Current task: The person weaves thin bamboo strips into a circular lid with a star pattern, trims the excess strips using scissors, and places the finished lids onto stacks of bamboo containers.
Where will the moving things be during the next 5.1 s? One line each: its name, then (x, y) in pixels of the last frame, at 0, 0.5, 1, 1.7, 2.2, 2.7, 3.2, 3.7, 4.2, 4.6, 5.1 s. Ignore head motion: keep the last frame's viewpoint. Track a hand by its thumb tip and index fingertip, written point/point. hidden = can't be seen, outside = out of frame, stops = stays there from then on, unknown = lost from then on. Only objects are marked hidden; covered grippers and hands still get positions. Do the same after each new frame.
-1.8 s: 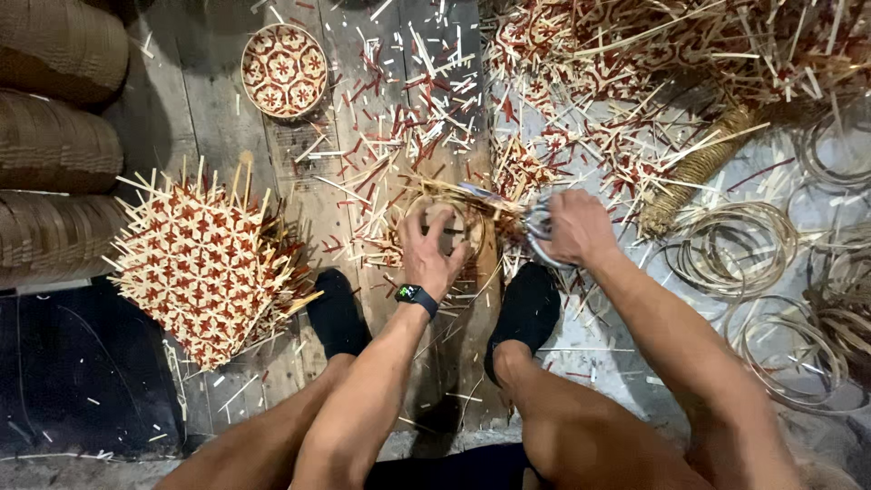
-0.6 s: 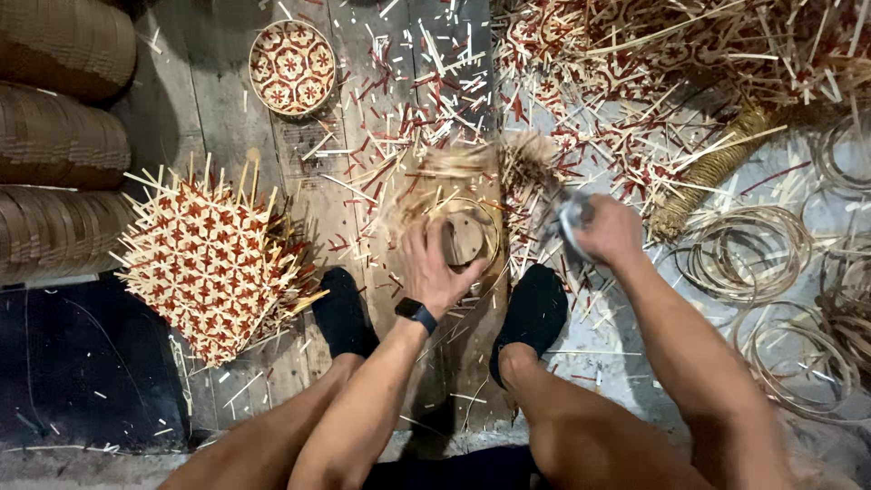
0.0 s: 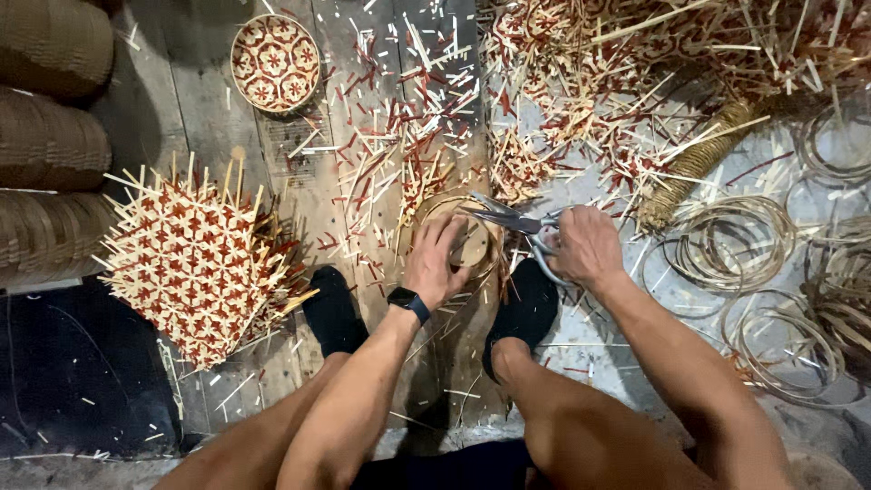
large grey-handled scissors: (531, 227) (599, 196) (591, 199) stops
round wooden mold: (460, 240) (462, 247) (460, 267) (464, 258) (457, 236) (459, 231) (470, 233) (467, 227) (469, 239) (579, 221) (582, 220)
round star-patterned bamboo lid: (456, 240) (461, 247) (462, 258) (465, 257) (457, 243) (456, 237) (459, 241) (459, 239) (448, 234) (435, 245) (465, 248)
left hand: (465, 269)/(460, 218) (462, 227)/(443, 197) (464, 231)/(461, 216) (430, 256)/(422, 251) (428, 258)/(428, 255) (434, 261)/(437, 260) (455, 228)/(447, 208) (441, 207)/(443, 196) (417, 207)/(426, 208) (398, 211)/(406, 229) (421, 234)/(435, 240)
right hand: (551, 239)/(570, 227) (585, 220)/(635, 209) (488, 245)/(493, 239) (500, 259)/(502, 253) (496, 252)/(493, 257) (486, 260)/(486, 267) (456, 257)/(489, 227) (450, 254)/(483, 217) (459, 258)/(489, 226) (552, 228)/(598, 198) (491, 208)/(490, 204)

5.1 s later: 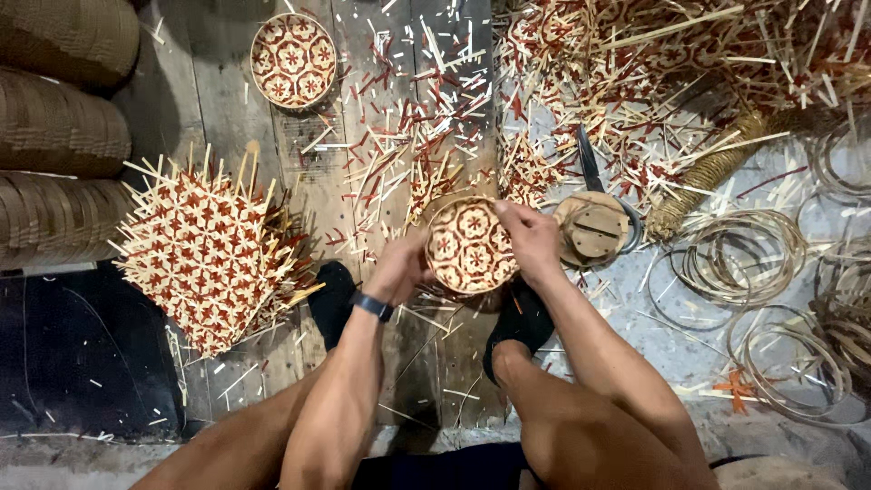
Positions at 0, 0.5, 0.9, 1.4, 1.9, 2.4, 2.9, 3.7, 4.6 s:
round wooden mold: (592, 229) (592, 229) (592, 229) (592, 229) (592, 229) (592, 229) (583, 207) (441, 186) (441, 186)
round star-patterned bamboo lid: (471, 245) (470, 250) (460, 231) (344, 71) (273, 33) (271, 36) (254, 39) stops
flat star-patterned woven bamboo mat: (203, 256) (203, 256) (203, 256) (203, 256) (203, 256) (203, 256) (203, 256) (203, 256) (192, 213)
left hand: (428, 231)/(441, 237) (433, 244)/(431, 240) (463, 286)/(471, 261) (342, 148)/(345, 134) (285, 92)/(299, 86) (290, 105)/(300, 85) (462, 215)/(454, 198) (264, 296)/(181, 232) (250, 243)/(225, 233)
right hand: (498, 208)/(497, 204) (500, 218)/(501, 215) (496, 226)/(502, 219) (514, 255)/(512, 246) (507, 254)/(504, 245) (509, 255)/(509, 246) (569, 212)/(604, 185) (482, 233)/(481, 230) (484, 225)/(482, 224)

